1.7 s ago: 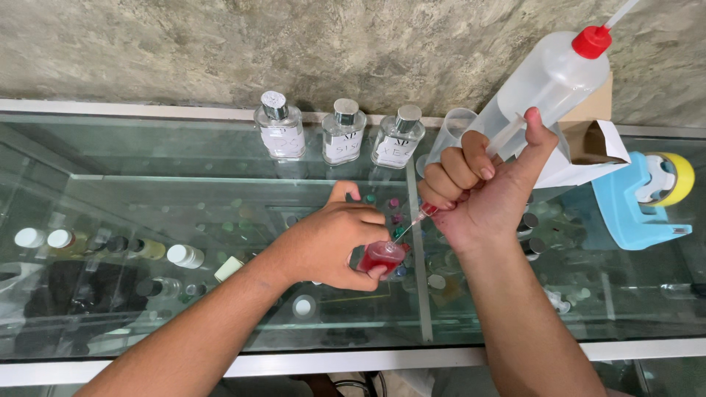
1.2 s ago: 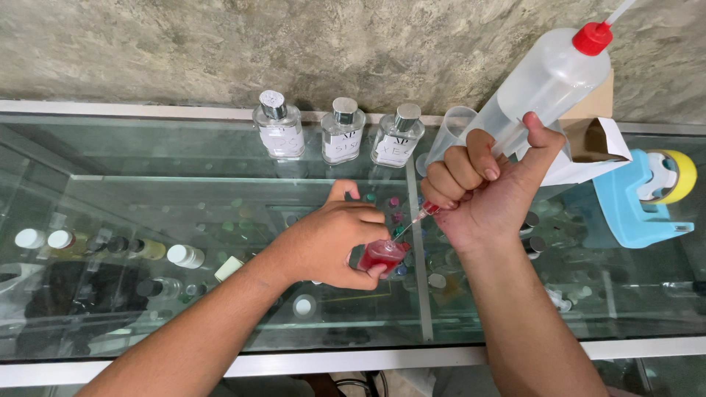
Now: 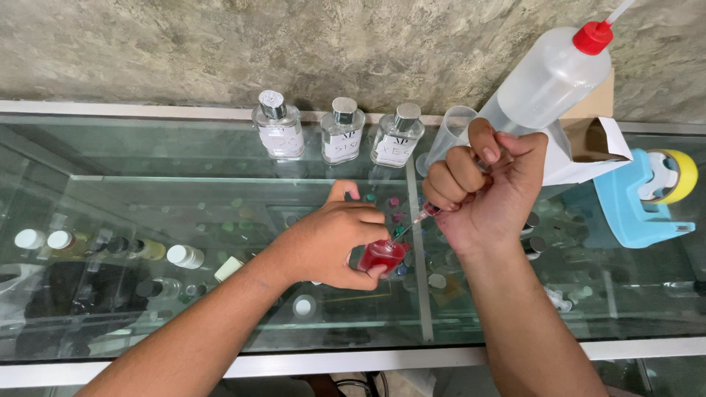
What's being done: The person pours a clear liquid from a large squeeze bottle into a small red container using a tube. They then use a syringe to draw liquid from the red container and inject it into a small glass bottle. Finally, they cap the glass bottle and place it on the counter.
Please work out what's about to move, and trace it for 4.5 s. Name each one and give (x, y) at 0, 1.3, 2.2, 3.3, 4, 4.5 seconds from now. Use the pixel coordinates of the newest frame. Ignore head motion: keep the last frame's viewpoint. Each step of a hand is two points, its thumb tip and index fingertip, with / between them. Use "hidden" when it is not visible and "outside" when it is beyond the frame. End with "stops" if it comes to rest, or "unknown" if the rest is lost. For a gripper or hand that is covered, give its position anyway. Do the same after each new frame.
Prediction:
clear syringe with needle: (463, 178) (456, 172) (491, 195) (508, 198) (503, 203) (502, 207)
right hand: (499, 139)/(490, 166) (484, 132)/(467, 146) (558, 162)/(493, 184) (620, 172)/(531, 219) (571, 185)/(535, 223) (553, 191)/(529, 213)

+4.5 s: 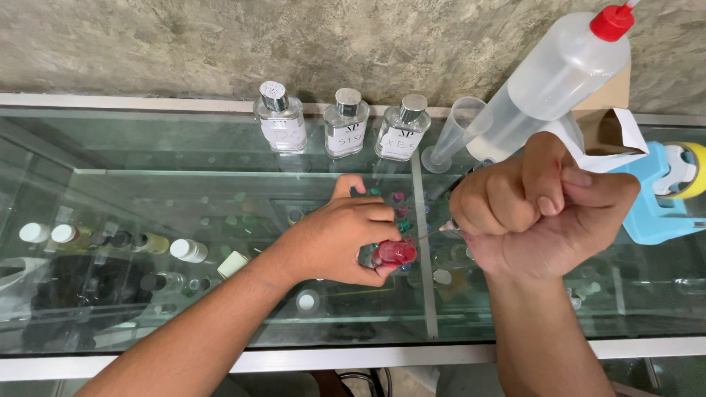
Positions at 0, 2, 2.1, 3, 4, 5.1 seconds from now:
small glass bottle of red liquid: (395, 255) (401, 313) (401, 313) (396, 258) (399, 237) (405, 253)
clear syringe with needle: (514, 202) (498, 304) (541, 304) (501, 146) (521, 145) (495, 163)
left hand: (390, 267)/(382, 257) outside (372, 386)/(389, 344) (400, 279)/(397, 245) (400, 258)/(398, 232) (413, 273)/(410, 246)
right hand: (570, 186)/(543, 209) (518, 330)/(525, 320) (563, 321)/(579, 307) (549, 106)/(517, 96) (581, 104)/(562, 107) (555, 116)/(523, 104)

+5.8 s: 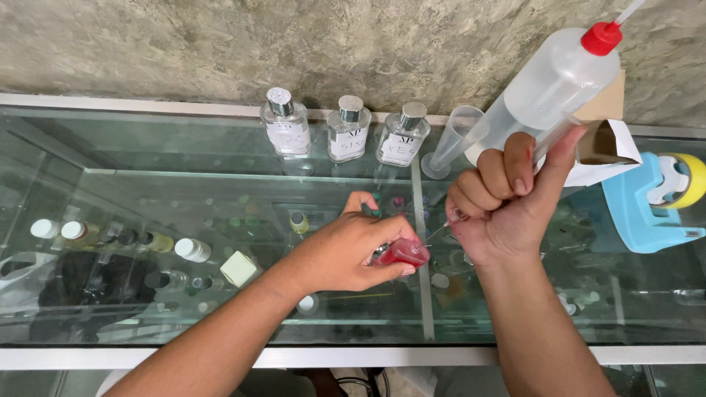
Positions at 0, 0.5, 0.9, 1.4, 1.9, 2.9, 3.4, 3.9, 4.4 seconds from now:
small glass bottle of red liquid: (404, 255) (403, 255) (401, 255) (400, 251) (398, 245) stops
clear syringe with needle: (502, 180) (505, 179) (512, 184) (521, 188) stops
left hand: (413, 272)/(410, 251) (412, 273)/(410, 249) (410, 273)/(406, 249) (409, 270)/(403, 248) (408, 262)/(399, 241) stops
right hand: (576, 135)/(520, 192) (587, 136)/(522, 202) (616, 141)/(538, 205) (636, 150)/(549, 199) (628, 160)/(557, 202) (606, 164)/(561, 201) (594, 167)/(562, 194) stops

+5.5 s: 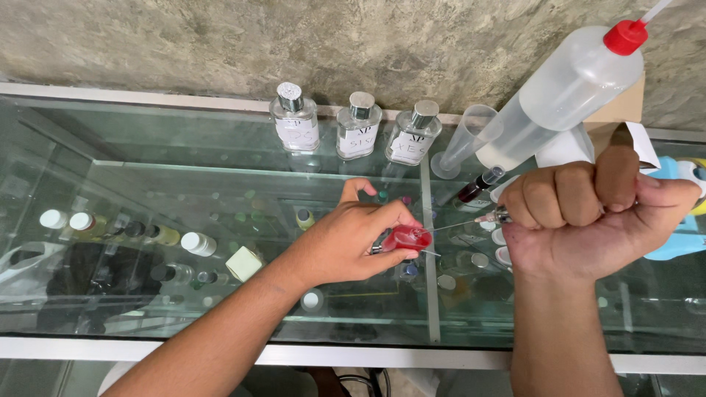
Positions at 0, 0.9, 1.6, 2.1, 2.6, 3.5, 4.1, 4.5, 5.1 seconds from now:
small glass bottle of red liquid: (407, 238) (406, 232) (419, 255) (421, 257) (421, 255) (419, 253) (417, 251) (417, 247) (424, 255)
clear syringe with needle: (557, 203) (549, 192) (523, 180) (532, 187) (555, 198) (554, 207) (542, 206) (534, 190) (523, 189)
left hand: (416, 255)/(408, 234) (414, 248)/(409, 227) (428, 272)/(420, 248) (430, 274)/(423, 250) (426, 270)/(420, 249) (426, 269)/(418, 248) (425, 266)/(418, 246) (424, 263)/(416, 244) (432, 271)/(425, 251)
right hand: (641, 185)/(606, 198) (638, 185)/(596, 191) (600, 143)/(564, 145) (621, 152)/(572, 153) (673, 178)/(645, 102) (653, 174)/(600, 197) (660, 190)/(589, 194) (620, 157)/(562, 181) (576, 157)/(535, 175)

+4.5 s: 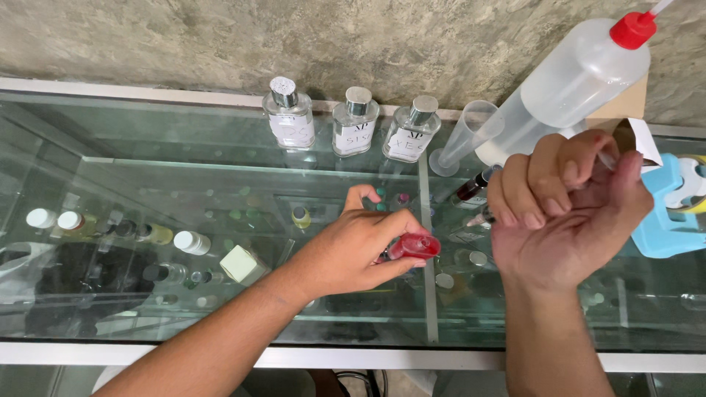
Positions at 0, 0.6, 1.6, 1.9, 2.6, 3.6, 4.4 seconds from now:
clear syringe with needle: (538, 192) (526, 190) (550, 184) (558, 182) (594, 239) (588, 238) (588, 236)
right hand: (630, 158)/(568, 183) (583, 158)/(539, 176) (670, 145)/(563, 207) (702, 149)/(565, 211) outside/(644, 253) (669, 254)/(661, 260) (679, 245)/(658, 261)

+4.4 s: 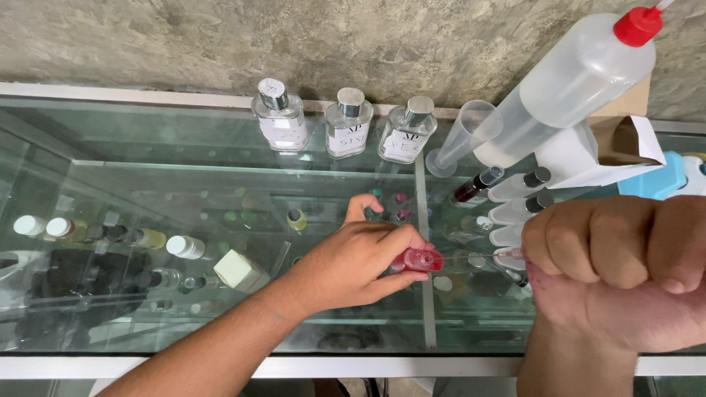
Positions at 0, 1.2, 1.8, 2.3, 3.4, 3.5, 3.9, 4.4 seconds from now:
small glass bottle of red liquid: (419, 260) (394, 227) (398, 242) (379, 305) (386, 286) (387, 285) (390, 281) (391, 268)
clear syringe with needle: (590, 251) (579, 267) (488, 302) (475, 284) hidden hidden hidden hidden
silver spray pump with dip tube: hidden (376, 260) (376, 260) (376, 260) (450, 227) (462, 226) (453, 231) (403, 267)
left hand: (426, 277)/(416, 256) (402, 241)/(384, 226) (407, 265)/(398, 241) (389, 325)/(389, 296) (393, 308)/(396, 272) (396, 307)/(399, 271) (395, 302)/(398, 265) (399, 287)/(396, 256)
right hand: (690, 266)/(665, 280) (611, 303)/(623, 270) (488, 336)/(490, 321) (459, 326)/(453, 305) (445, 238)/(456, 201) (456, 238)/(467, 201) (447, 240)/(460, 207) (396, 273)/(407, 252)

